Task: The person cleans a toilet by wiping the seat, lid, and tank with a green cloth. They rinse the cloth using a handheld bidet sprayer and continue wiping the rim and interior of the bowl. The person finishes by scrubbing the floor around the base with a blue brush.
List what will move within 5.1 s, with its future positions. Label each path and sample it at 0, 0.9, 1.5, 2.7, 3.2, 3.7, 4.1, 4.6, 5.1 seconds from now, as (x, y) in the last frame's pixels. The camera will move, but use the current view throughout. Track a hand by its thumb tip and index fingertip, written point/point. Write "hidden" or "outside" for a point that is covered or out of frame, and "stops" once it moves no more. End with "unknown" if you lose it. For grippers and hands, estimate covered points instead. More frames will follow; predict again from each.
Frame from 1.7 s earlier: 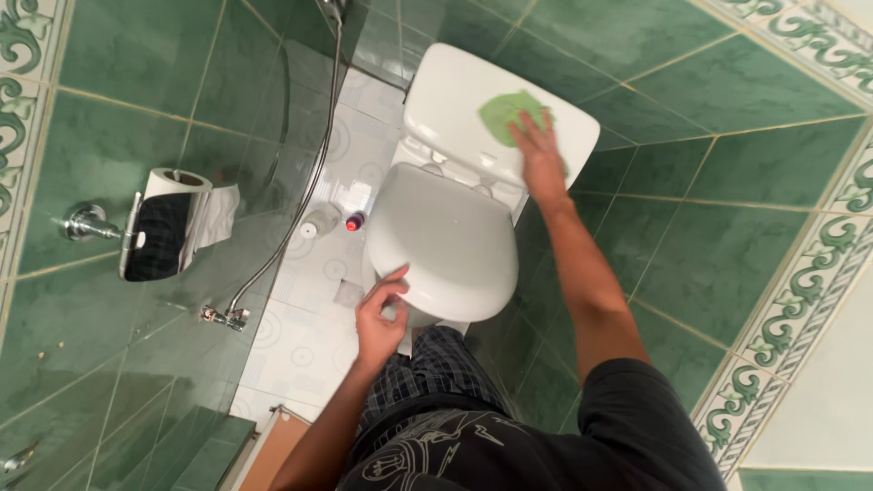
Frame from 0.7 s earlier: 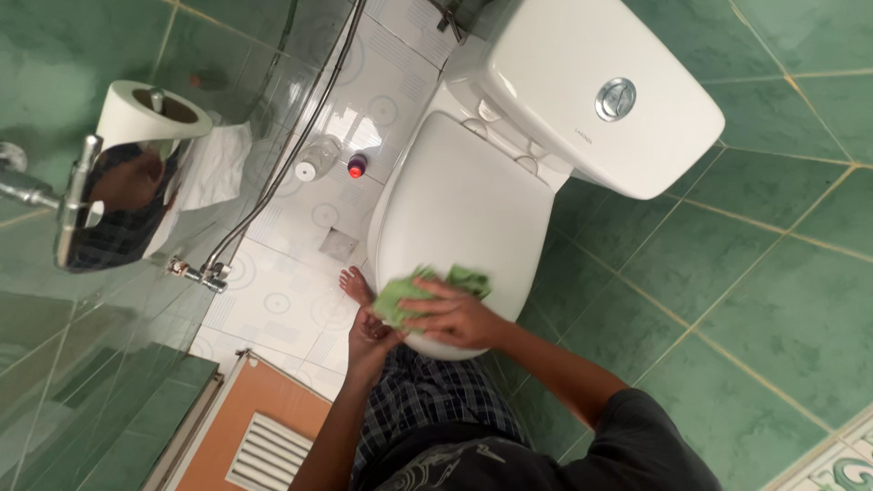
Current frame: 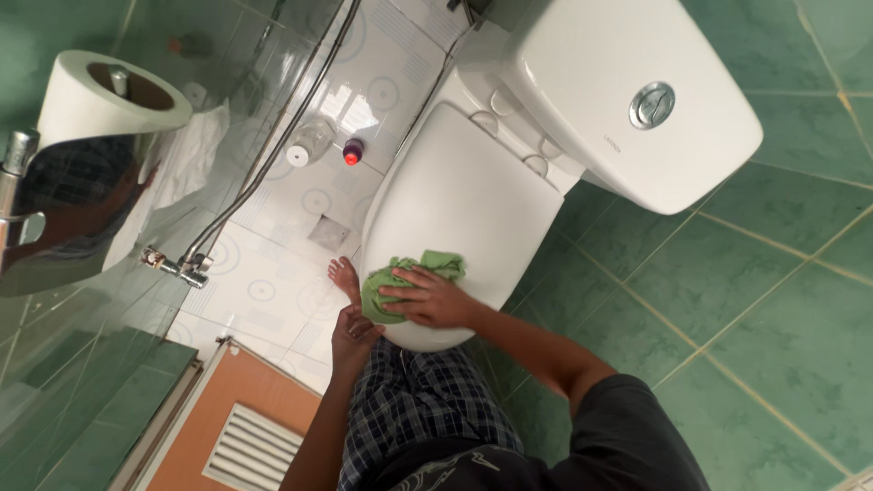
green cloth: (404, 282) (488, 123) (513, 147) (567, 181) (553, 247) (467, 278) (576, 201) (563, 201) (520, 276)
left hand: (383, 326)/(365, 306) (414, 298)/(409, 257) (434, 273)/(429, 230) (433, 263)/(423, 222) (427, 263)/(418, 210) (418, 259)/(419, 222) (423, 257)/(417, 227) (420, 259)/(412, 229) (417, 255)/(412, 220)
right hand: (408, 311)/(385, 305) (482, 140)/(487, 118) (505, 151)/(506, 147) (562, 199)/(571, 186) (574, 240)/(574, 239) (424, 290)/(452, 275) (560, 203)/(559, 200) (539, 192)/(543, 189) (488, 285)/(503, 274)

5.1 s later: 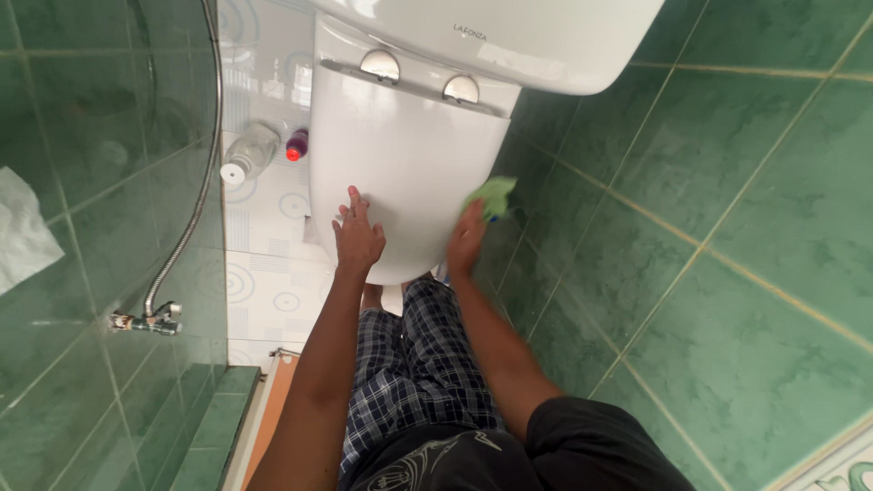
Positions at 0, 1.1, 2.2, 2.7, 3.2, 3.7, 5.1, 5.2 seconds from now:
green cloth: (491, 198) (361, 86) (397, 151) (325, 98) (341, 210) (323, 144) (461, 20) (429, 23)
left hand: (378, 226)/(357, 195) (301, 290)/(296, 277) (396, 227)/(383, 206) (356, 249)/(346, 242) (336, 262)/(330, 256) (357, 253)/(346, 245) (355, 245)/(351, 238) (353, 243)/(349, 235)
right hand: (463, 223)/(473, 205) (362, 134)/(341, 108) (405, 155)/(415, 118) (339, 134)/(311, 114) (350, 260)/(345, 252) (328, 177)/(317, 149) (541, 39)/(510, 11) (513, 25)/outside

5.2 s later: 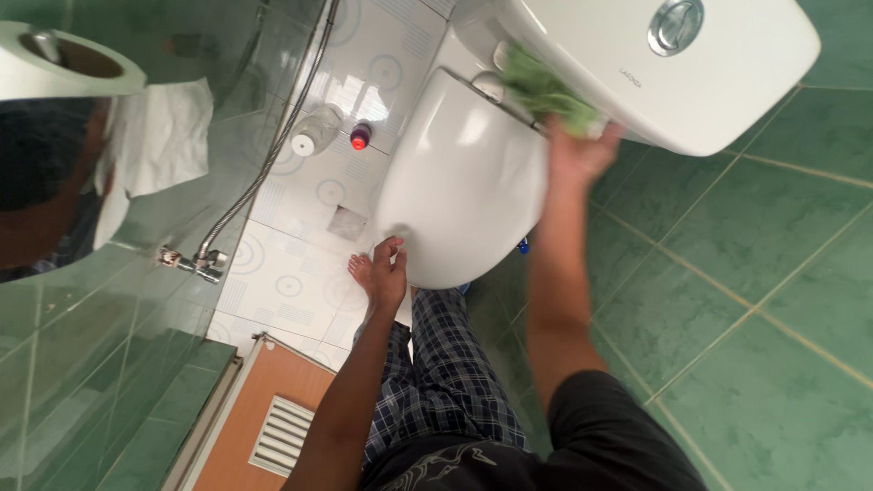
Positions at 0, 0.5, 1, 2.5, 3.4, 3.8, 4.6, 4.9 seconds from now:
green cloth: (548, 93) (630, 142) (458, 75) (350, 299) (267, 300) (270, 279) (265, 302) (265, 303)
white toilet lid with seat: (467, 180) (467, 180) (467, 180) (467, 180) (467, 180) (467, 180) (460, 157) (452, 188)
left hand: (406, 250)/(403, 242) (377, 253)/(379, 246) (384, 249)/(386, 242) (347, 268)/(336, 254) (248, 262)/(247, 291) (249, 264)/(247, 279) (244, 283)/(246, 284) (240, 283)/(248, 280)
right hand: (620, 122)/(603, 93) (694, 166)/(677, 119) (467, 84)/(465, 71) (364, 305)/(349, 293) (263, 266)/(288, 287) (269, 251)/(278, 256) (432, 264)/(425, 258) (462, 314)/(453, 301)

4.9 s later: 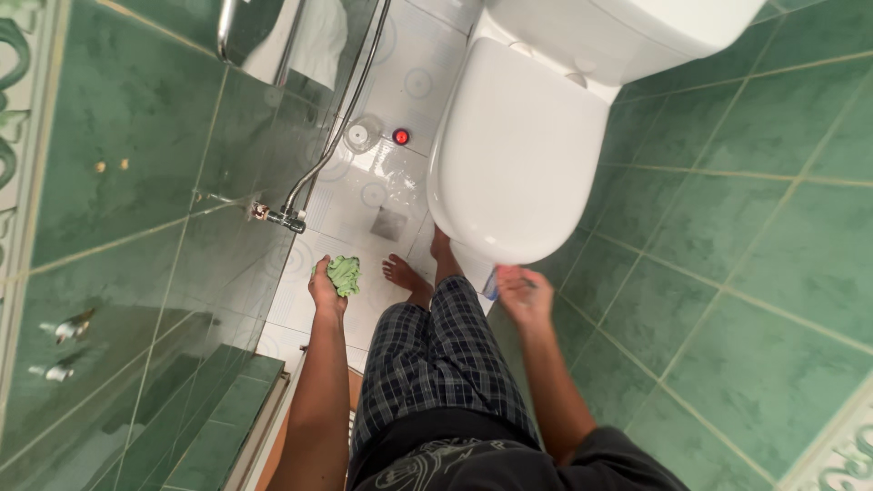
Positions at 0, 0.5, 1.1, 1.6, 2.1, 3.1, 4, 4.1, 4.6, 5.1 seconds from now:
green cloth: (344, 276) (368, 249) (443, 232) (525, 212) (557, 193) (535, 206) (487, 212) (488, 216) (478, 219) (476, 225)
white toilet lid with seat: (521, 153) (627, 77) (663, 72) (642, 100) stops
chrome handheld bidet sprayer: hidden hidden hidden hidden outside (502, 217) (484, 226) (484, 226) (481, 226) (477, 225)
left hand: (326, 256)/(330, 256) (343, 237)/(359, 237) (427, 209)/(445, 214) (514, 202)/(513, 193) outside (510, 225)/(503, 222) (505, 232)/(474, 233) (506, 231)/(474, 231) (502, 232)/(469, 232) (497, 232)/(466, 229)
right hand: (528, 267)/(517, 260) (774, 171)/(716, 124) (772, 158)/(743, 113) (646, 184)/(681, 153) (569, 175)/(561, 169) (552, 192)/(534, 177) (496, 200)/(494, 204) (496, 200)/(488, 208) (484, 207)/(477, 216) (469, 210)/(463, 215)

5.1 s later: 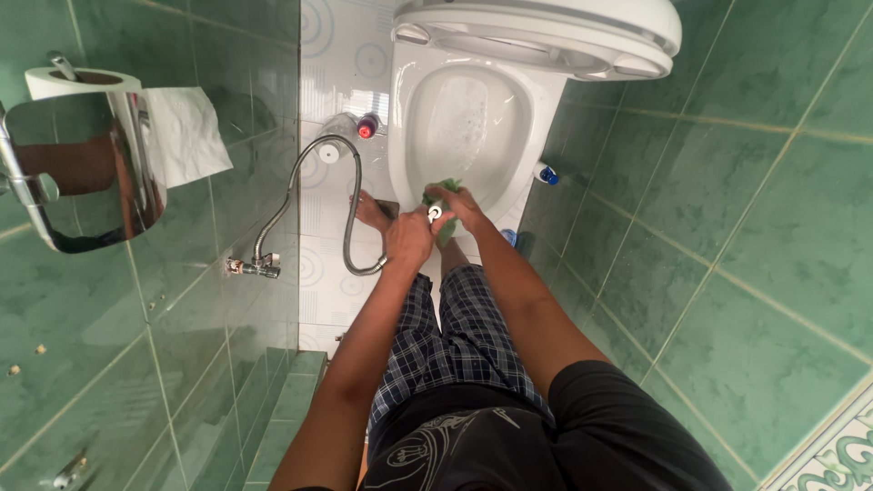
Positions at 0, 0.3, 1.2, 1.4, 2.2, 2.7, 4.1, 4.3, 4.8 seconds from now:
green cloth: (446, 202) (434, 182) (436, 196) (447, 183) (446, 203) (447, 210) (465, 197) (461, 206) (487, 231)
chrome handheld bidet sprayer: (432, 213) (421, 215) (453, 275) (448, 268) (459, 256) (451, 248) (443, 254) (444, 251) (441, 264)
left hand: (452, 214)/(425, 219) (436, 220)/(408, 218) (475, 282)/(444, 279) (466, 270)/(446, 274) (478, 265)/(465, 266) (461, 255)/(450, 258) (461, 259)/(444, 266) (461, 256)/(444, 263) (464, 272)/(430, 230)
right hand: (433, 190)/(431, 195) (430, 197)/(427, 188) (433, 216)/(424, 192) (459, 214)/(454, 197) (467, 210)/(454, 193) (446, 214)/(448, 194) (463, 208)/(457, 188) (468, 219)/(448, 195) (496, 235)/(474, 194)

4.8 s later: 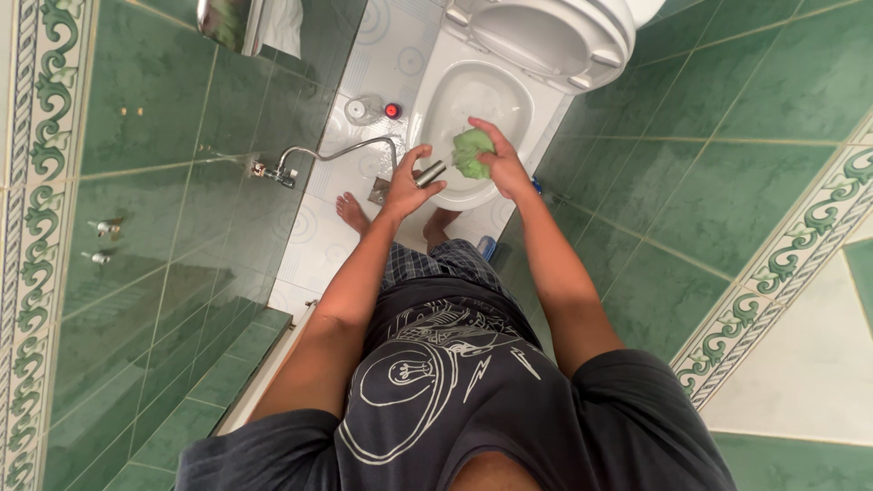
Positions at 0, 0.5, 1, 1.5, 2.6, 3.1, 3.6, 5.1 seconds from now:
green cloth: (472, 153) (474, 154) (485, 159) (487, 146) (519, 129) (498, 132) (491, 157) (469, 170)
chrome handheld bidet sprayer: (430, 175) (452, 183) (480, 186) (458, 186) (443, 177) (447, 179) (446, 178) (450, 172)
left hand: (445, 185)/(430, 145) (457, 197)/(455, 148) (483, 197)/(488, 164) (460, 197)/(459, 146) (453, 193)/(441, 184) (463, 187)/(446, 192) (462, 186)/(446, 190) (465, 175)/(448, 183)
right hand: (477, 158)/(471, 120) (496, 136)/(487, 120) (492, 142)/(471, 134) (492, 136)/(491, 118) (525, 113)/(512, 104) (489, 112)/(494, 121) (479, 134)/(481, 124) (474, 147)/(470, 152)

